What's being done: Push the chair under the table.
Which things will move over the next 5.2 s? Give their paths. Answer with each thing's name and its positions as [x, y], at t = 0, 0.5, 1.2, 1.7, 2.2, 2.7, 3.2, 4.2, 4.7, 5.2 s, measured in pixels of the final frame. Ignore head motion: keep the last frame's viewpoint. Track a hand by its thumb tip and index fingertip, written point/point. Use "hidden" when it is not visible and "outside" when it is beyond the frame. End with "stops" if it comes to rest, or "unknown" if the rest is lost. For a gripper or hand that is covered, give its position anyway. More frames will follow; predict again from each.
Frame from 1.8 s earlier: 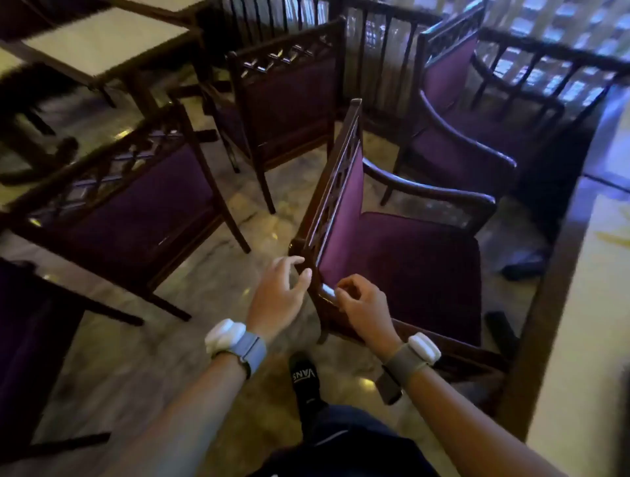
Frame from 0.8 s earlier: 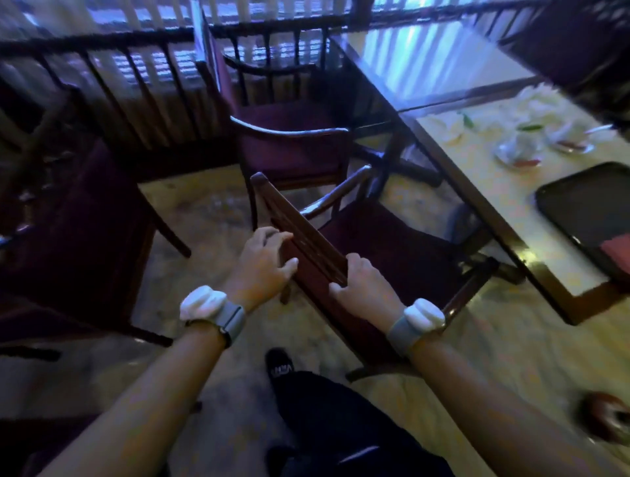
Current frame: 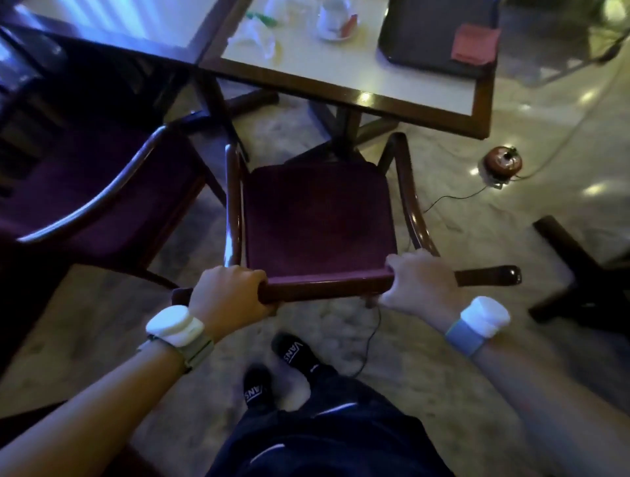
wooden armchair with purple upholstery: [320, 236] [309, 236] [286, 213] [286, 189] [295, 178] [298, 182] stops
wooden armchair with purple upholstery: [93, 192] [93, 192] [93, 192] [93, 192] [93, 192] [93, 192] [93, 192] [51, 188] [61, 194] [79, 187]
left hand: [283, 296]/[262, 283] [279, 299]/[259, 292] [192, 235]/[184, 226] [190, 185]/[182, 176] [215, 174]/[207, 162] [215, 175]/[207, 161] [181, 198]/[183, 164] outside outside outside
right hand: [368, 292]/[390, 272] [385, 290]/[404, 282] [276, 256]/[311, 260] [265, 211]/[293, 214] [286, 190]/[317, 190] [291, 191]/[319, 193] [216, 174]/[238, 162] outside outside outside

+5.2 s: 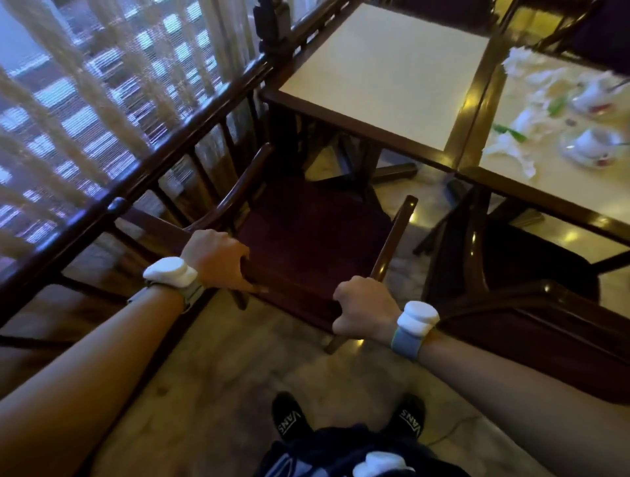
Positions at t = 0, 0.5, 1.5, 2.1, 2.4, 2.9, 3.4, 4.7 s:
wooden armchair with purple upholstery: [300, 251] [303, 213] [301, 188] [293, 190] [278, 198] stops
left hand: [266, 286]/[247, 258] [283, 232]/[263, 215] [280, 189]/[261, 177] [332, 231]/[326, 191] [424, 261]/[425, 235] outside outside outside
right hand: [336, 319]/[344, 318] [349, 258]/[353, 254] [342, 214]/[348, 210] [351, 232]/[351, 212] [454, 296]/[455, 287] outside outside outside

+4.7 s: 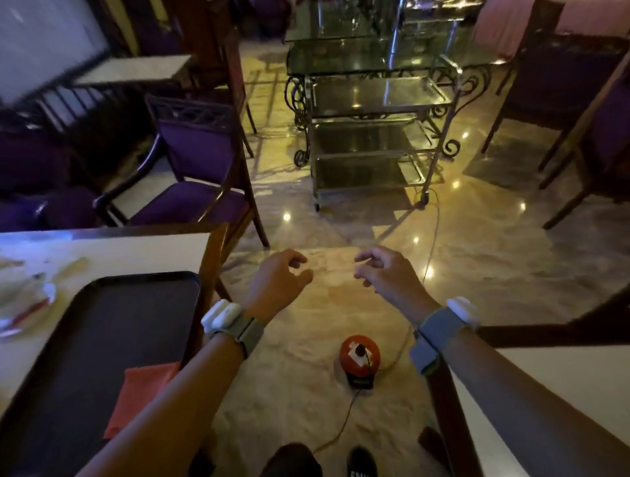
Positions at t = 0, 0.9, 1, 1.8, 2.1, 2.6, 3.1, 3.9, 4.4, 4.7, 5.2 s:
wooden armchair with purple upholstery: [192, 182] [192, 182] [192, 182] [188, 176] [187, 181] [186, 188] [190, 194] [185, 194] [178, 199] [174, 207] [168, 227]
left hand: [313, 270]/[306, 259] [241, 122]/[230, 121] [237, 114]/[226, 114] [215, 98]/[200, 103] [207, 104]/[196, 111] [203, 101]/[197, 109] [202, 109]/[199, 117] [193, 107]/[200, 115] [181, 110]/[190, 116] [171, 114]/[179, 119] [158, 126]/[169, 131]
right hand: [355, 269]/[354, 263] [251, 112]/[247, 103] [244, 103]/[239, 95] [210, 99]/[189, 94] [201, 103]/[190, 105] [196, 103]/[190, 105] [185, 109]/[179, 109] [169, 101]/[169, 106] [154, 103]/[153, 108] [142, 109]/[141, 114] [126, 123]/[126, 131]

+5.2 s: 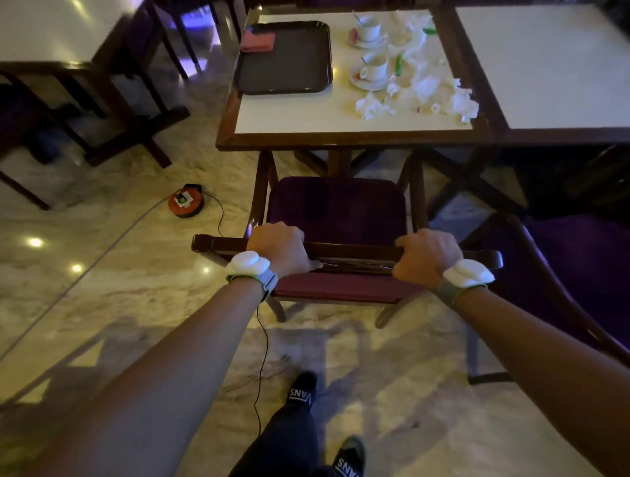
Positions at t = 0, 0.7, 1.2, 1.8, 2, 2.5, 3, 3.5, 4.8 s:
wooden armchair with purple upholstery: [337, 236] [333, 223] [329, 224] [327, 232] stops
wooden armchair with purple upholstery: [566, 280] [566, 280] [566, 280] [566, 280] outside outside outside outside [580, 212]
left hand: [323, 262]/[296, 250] [321, 235]/[301, 224] [409, 253]/[398, 216] outside outside outside outside outside outside
right hand: [400, 262]/[395, 250] [397, 236]/[395, 227] [446, 274]/[441, 255] outside outside outside outside outside outside

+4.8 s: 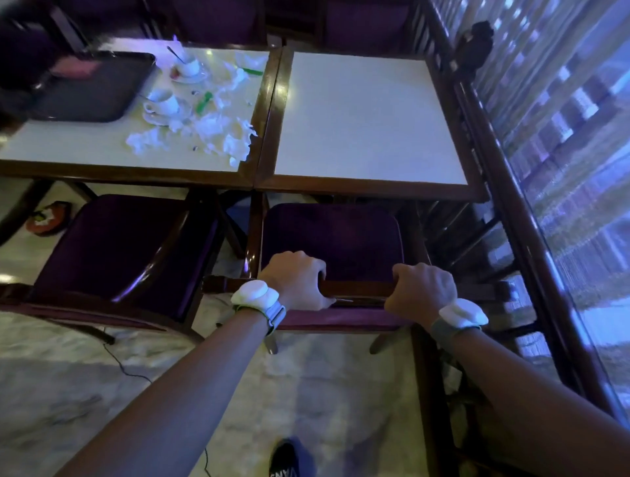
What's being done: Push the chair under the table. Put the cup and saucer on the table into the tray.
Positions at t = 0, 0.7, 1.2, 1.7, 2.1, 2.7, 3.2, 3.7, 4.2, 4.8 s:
wooden armchair with purple upholstery: [118, 266] [118, 266] [118, 266] [118, 266] [118, 266] [111, 254] [106, 268] [112, 273] [117, 308] [117, 308]
wooden armchair with purple upholstery: [335, 264] [330, 259] [328, 264] [327, 249] [300, 249] stops
left hand: [335, 297]/[321, 279] [329, 284]/[315, 269] [328, 284]/[316, 271] [227, 269]/[232, 260] outside outside outside outside outside outside/[8, 51]
right hand: [397, 293]/[396, 285] [389, 282]/[393, 272] [374, 286]/[374, 275] [245, 277]/[252, 268] outside outside outside outside outside [2, 62]/[7, 63]

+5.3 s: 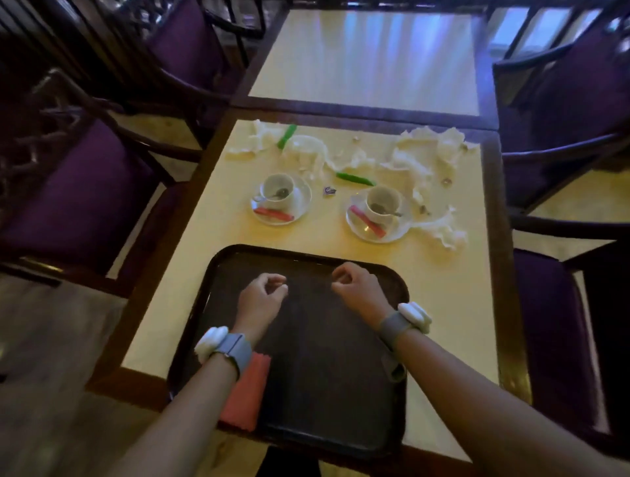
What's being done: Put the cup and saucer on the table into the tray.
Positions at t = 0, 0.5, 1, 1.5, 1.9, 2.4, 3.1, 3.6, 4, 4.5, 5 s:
white cup and saucer with spoon: [280, 196] [280, 196] [283, 196] [288, 200] [287, 199] [294, 216] [305, 282] [276, 300] [289, 295] [291, 294] [294, 290]
red sugar sachet: [274, 213] [274, 213] [274, 213] [278, 216] [278, 217] [282, 239] [284, 318] [247, 338] [263, 330] [249, 346] [212, 306]
left hand: [285, 285]/[286, 278] [246, 209]/[243, 205] [260, 186]/[253, 192] [263, 187]/[255, 192] [261, 188]/[254, 194] [257, 195]/[251, 204] [260, 250]/[245, 265] [227, 270]/[224, 276] [204, 326]/[213, 314] [244, 343]/[256, 321] [197, 301]/[212, 296]
right hand: [334, 285]/[332, 276] [302, 213]/[309, 208] [302, 192]/[306, 206] [309, 204]/[307, 210] [306, 202]/[307, 210] [320, 220]/[318, 229] [333, 272]/[322, 277] [307, 292]/[292, 295] [314, 293]/[305, 289] stops

